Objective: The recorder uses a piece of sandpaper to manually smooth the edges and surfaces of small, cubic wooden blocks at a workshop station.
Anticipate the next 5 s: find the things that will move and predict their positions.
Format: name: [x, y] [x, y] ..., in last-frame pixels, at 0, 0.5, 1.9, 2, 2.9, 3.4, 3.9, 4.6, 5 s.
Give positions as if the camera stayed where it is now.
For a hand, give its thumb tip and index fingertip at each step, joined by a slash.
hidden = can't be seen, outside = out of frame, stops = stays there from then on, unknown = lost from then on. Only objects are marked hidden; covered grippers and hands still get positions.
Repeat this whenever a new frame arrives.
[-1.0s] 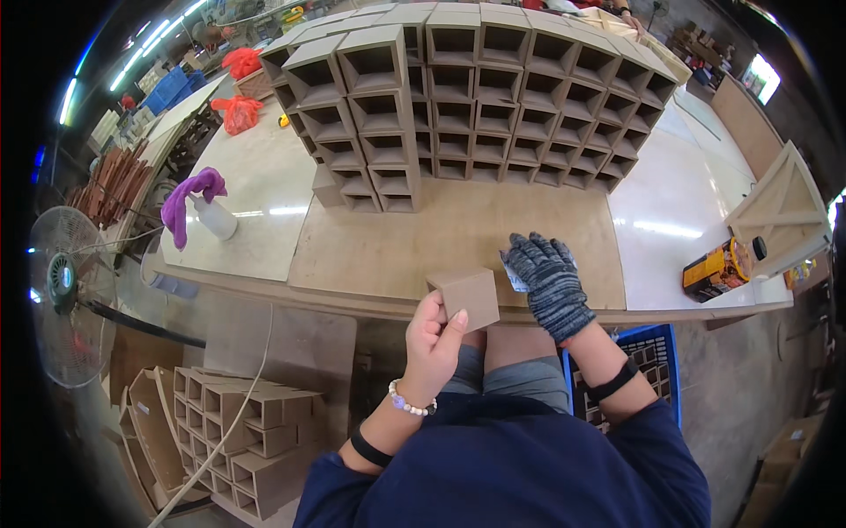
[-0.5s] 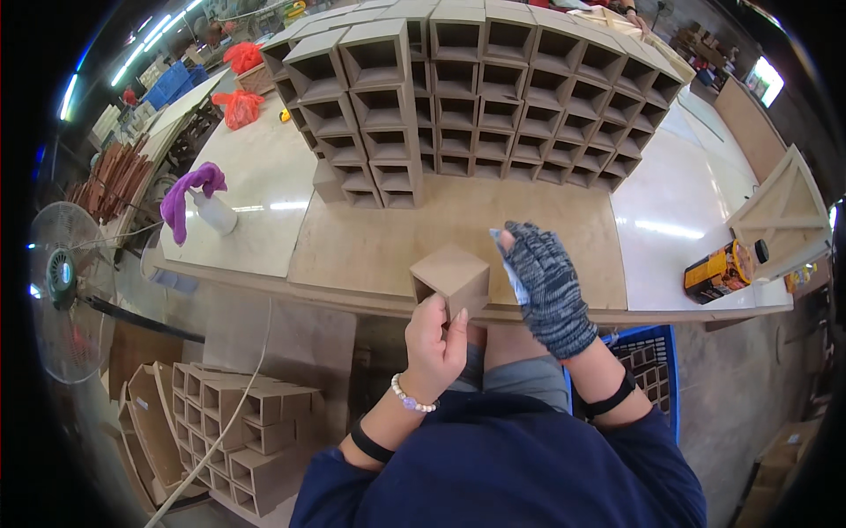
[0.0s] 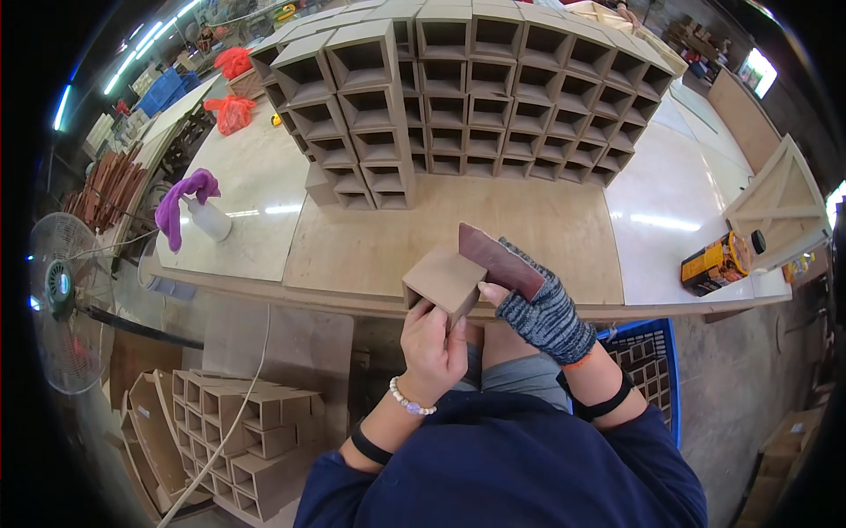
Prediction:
piece of sandpaper: [498, 260] [503, 261] [493, 286] [502, 275] [480, 279] [468, 289] [499, 263] [501, 266] [536, 235]
left hand: [458, 319]/[456, 297] [461, 323]/[459, 306] [455, 316]/[452, 299] [455, 316]/[451, 302] [459, 297]/[456, 294] [465, 306]/[459, 301] [467, 309]/[461, 294] [461, 316]/[457, 293] [442, 313]/[444, 298]
right hand: [484, 292]/[485, 244] [487, 294]/[485, 251] [478, 318]/[444, 290] [485, 302]/[457, 272] [475, 273]/[465, 249] [465, 301]/[448, 273] [496, 268]/[489, 239] [501, 271]/[489, 242] [544, 261]/[534, 218]

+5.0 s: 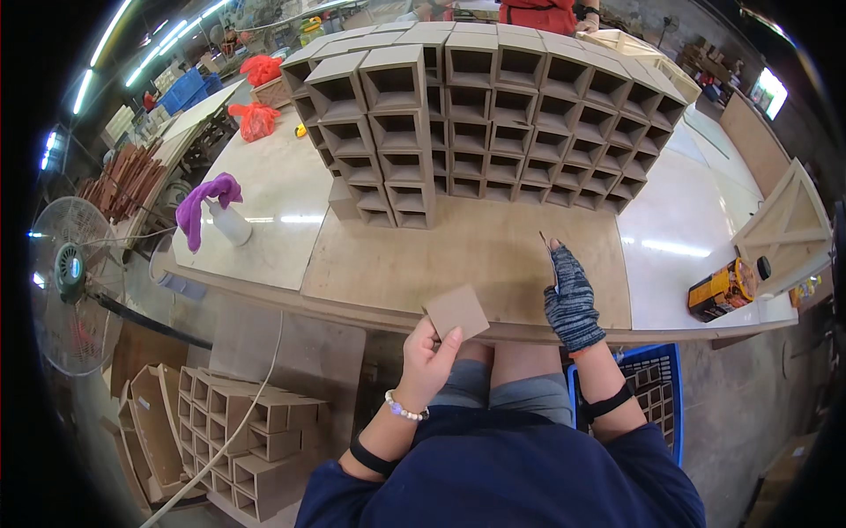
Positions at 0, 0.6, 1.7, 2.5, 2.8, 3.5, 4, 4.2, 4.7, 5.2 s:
small hollow wooden cube: [456, 314] [445, 312] [467, 339] [459, 336] [434, 347] [394, 285] [410, 292] [396, 292] [331, 429] [256, 447]
piece of sandpaper: [550, 260] [514, 280] [504, 285] [481, 301] [460, 332] [491, 289] [468, 289] [497, 277] [509, 287] [510, 288]
left hand: [456, 331]/[459, 317] [442, 327]/[447, 317] [426, 322]/[453, 315] [428, 318]/[455, 309] [408, 320]/[434, 312] [351, 304]/[371, 278] [382, 314]/[400, 288] [367, 319]/[382, 291] [340, 442]/[325, 420] [264, 447]/[258, 447]
right hand: [556, 285]/[549, 243] [519, 287]/[504, 262] [511, 288]/[494, 266] [485, 315]/[461, 295] [472, 325]/[449, 303] [505, 301]/[484, 268] [473, 302]/[455, 273] [508, 283]/[496, 256] [513, 285]/[498, 270] [517, 287]/[504, 273]

